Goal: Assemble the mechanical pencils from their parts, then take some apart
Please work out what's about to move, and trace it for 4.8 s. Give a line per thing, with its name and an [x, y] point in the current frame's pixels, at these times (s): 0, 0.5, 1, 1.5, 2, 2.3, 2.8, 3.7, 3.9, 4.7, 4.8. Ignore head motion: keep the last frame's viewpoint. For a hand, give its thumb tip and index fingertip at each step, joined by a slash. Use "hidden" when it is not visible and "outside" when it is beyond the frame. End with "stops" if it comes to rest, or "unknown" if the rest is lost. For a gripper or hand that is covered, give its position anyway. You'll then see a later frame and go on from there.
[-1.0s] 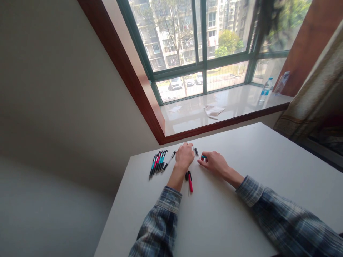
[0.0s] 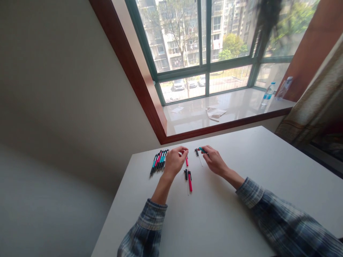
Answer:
teal pencil barrel with black clip: [202, 150] [189, 160] [194, 158] [199, 151] [206, 151] [206, 152] [207, 153] [200, 155] [201, 155] [201, 161] [201, 161]
left hand: [188, 151]/[189, 152] [190, 160]/[188, 159] [194, 164]/[192, 162] [196, 163]/[194, 163] [186, 158]/[185, 157] [186, 157]/[185, 157] [187, 158]/[185, 157] [189, 159]/[189, 158] stops
right hand: [204, 153]/[198, 151] [193, 163]/[192, 158] [197, 157]/[198, 152] [202, 149]/[201, 148] [206, 153]/[207, 146] [205, 153]/[207, 152] [206, 156]/[206, 153] [202, 159]/[199, 157] [202, 159]/[199, 157] [199, 158]/[197, 158] [196, 160]/[195, 159]

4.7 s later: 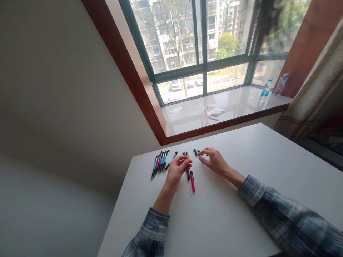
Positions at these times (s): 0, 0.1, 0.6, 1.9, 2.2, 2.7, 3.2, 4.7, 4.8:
teal mechanical pencil with black grip: [155, 166] [155, 166] [155, 166] [155, 166] [155, 166] [155, 166] [155, 166] [148, 172] [148, 169]
left hand: [192, 160]/[190, 160] [192, 160]/[190, 160] [195, 161]/[194, 162] [191, 165]/[190, 162] [189, 169]/[190, 162] [186, 170]/[190, 162] [185, 167]/[188, 161] [149, 172]/[150, 172] [148, 171]/[148, 171]
right hand: [200, 158]/[198, 158] [197, 160]/[195, 159] [193, 160]/[193, 160] [203, 150]/[201, 148] [204, 150]/[202, 151] [204, 151]/[202, 153] [203, 151]/[200, 152] [203, 150]/[200, 148] [203, 150]/[200, 148]

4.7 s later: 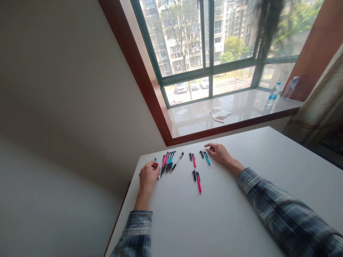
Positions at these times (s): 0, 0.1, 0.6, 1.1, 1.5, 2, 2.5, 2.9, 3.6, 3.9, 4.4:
teal mechanical pencil with black grip: [156, 167] [157, 164] [189, 164] [195, 167] [196, 165] [198, 174] [196, 170] [195, 169] [196, 165] [204, 152] [212, 148]
left hand: [158, 167]/[159, 167] [157, 166]/[157, 166] [187, 164]/[186, 161] [193, 162]/[195, 163] [187, 157]/[191, 155] [188, 161]/[193, 163] [187, 158]/[192, 158] [186, 160]/[187, 161] [180, 155]/[181, 154] [187, 158]/[186, 157] [211, 165]/[210, 166]
right hand: [208, 149]/[205, 148] [208, 149]/[205, 147] [199, 155]/[195, 148] [196, 169]/[192, 167] [196, 165]/[193, 168] [199, 172]/[197, 181] [196, 169]/[193, 176] [196, 170]/[194, 175] [196, 168]/[195, 169] [203, 154]/[202, 154] [211, 149]/[209, 148]

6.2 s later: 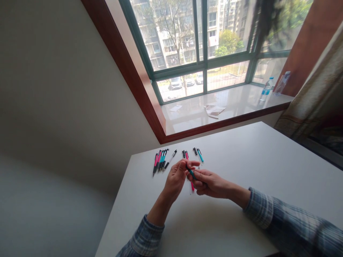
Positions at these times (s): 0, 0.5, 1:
left hand: [184, 161]/[190, 170] [185, 160]/[191, 156] [187, 162]/[190, 156]

